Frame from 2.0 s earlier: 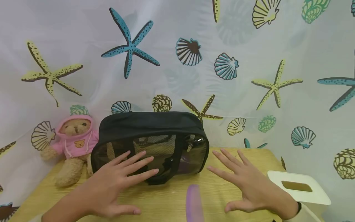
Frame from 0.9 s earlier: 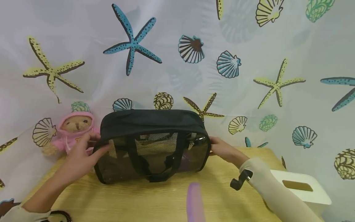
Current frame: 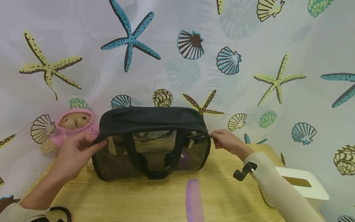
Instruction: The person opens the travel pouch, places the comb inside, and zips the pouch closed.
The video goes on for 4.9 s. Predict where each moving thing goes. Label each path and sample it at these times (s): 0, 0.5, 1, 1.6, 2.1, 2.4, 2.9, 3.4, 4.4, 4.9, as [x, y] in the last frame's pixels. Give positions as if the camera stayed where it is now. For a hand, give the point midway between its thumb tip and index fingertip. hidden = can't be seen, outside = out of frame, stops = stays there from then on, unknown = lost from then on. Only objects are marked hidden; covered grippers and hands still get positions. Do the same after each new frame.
right hand: [198, 134] [198, 130] [198, 128] [196, 123] [193, 121] [191, 121] [188, 119] [182, 119] [171, 117] [167, 115]

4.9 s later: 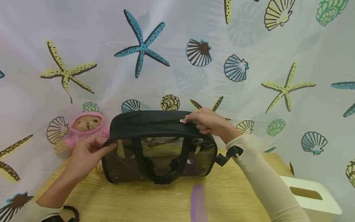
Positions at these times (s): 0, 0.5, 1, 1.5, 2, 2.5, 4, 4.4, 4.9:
right hand: [175, 119] [171, 119] [166, 118] [162, 117] [154, 117] [149, 118] [132, 121] [125, 122] [122, 122]

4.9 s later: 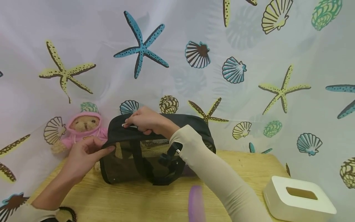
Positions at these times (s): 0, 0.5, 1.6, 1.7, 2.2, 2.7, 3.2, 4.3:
left hand: [110, 145] [109, 146] [109, 146] [110, 145] [111, 127] [138, 130] stops
right hand: [121, 123] [117, 124] [112, 128] [115, 129] [132, 131] [140, 130] [145, 129] [174, 130]

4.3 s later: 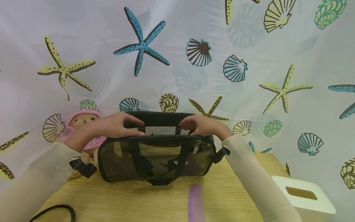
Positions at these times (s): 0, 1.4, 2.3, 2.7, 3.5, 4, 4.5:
purple plastic comb: [196, 204] [196, 204] [196, 204] [196, 204] [194, 207] [184, 212] [177, 213]
right hand: [174, 129] [192, 133] [198, 134] [190, 169] [187, 195] [187, 199] [184, 203]

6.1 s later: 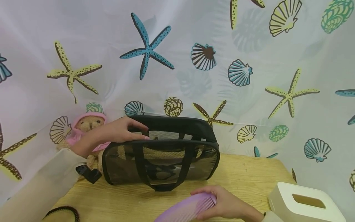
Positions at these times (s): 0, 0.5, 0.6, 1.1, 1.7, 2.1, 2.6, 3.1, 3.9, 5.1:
purple plastic comb: [186, 209] [193, 181] [197, 166] [190, 125] [179, 129] [172, 132] [171, 136] [169, 137] [166, 141] [166, 148]
right hand: [184, 195] [195, 166] [198, 155] [191, 123] [180, 123] [173, 125] [171, 127] [169, 128] [169, 131] [168, 131]

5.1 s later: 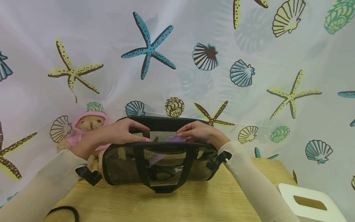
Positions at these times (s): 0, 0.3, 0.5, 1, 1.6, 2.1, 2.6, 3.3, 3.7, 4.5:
purple plastic comb: [168, 148] [167, 148] [167, 149] [166, 156] [169, 168] stops
right hand: [169, 131] [169, 132] [170, 134] [170, 135] [169, 136] [165, 132] [150, 127] [125, 133] [122, 133] [123, 129]

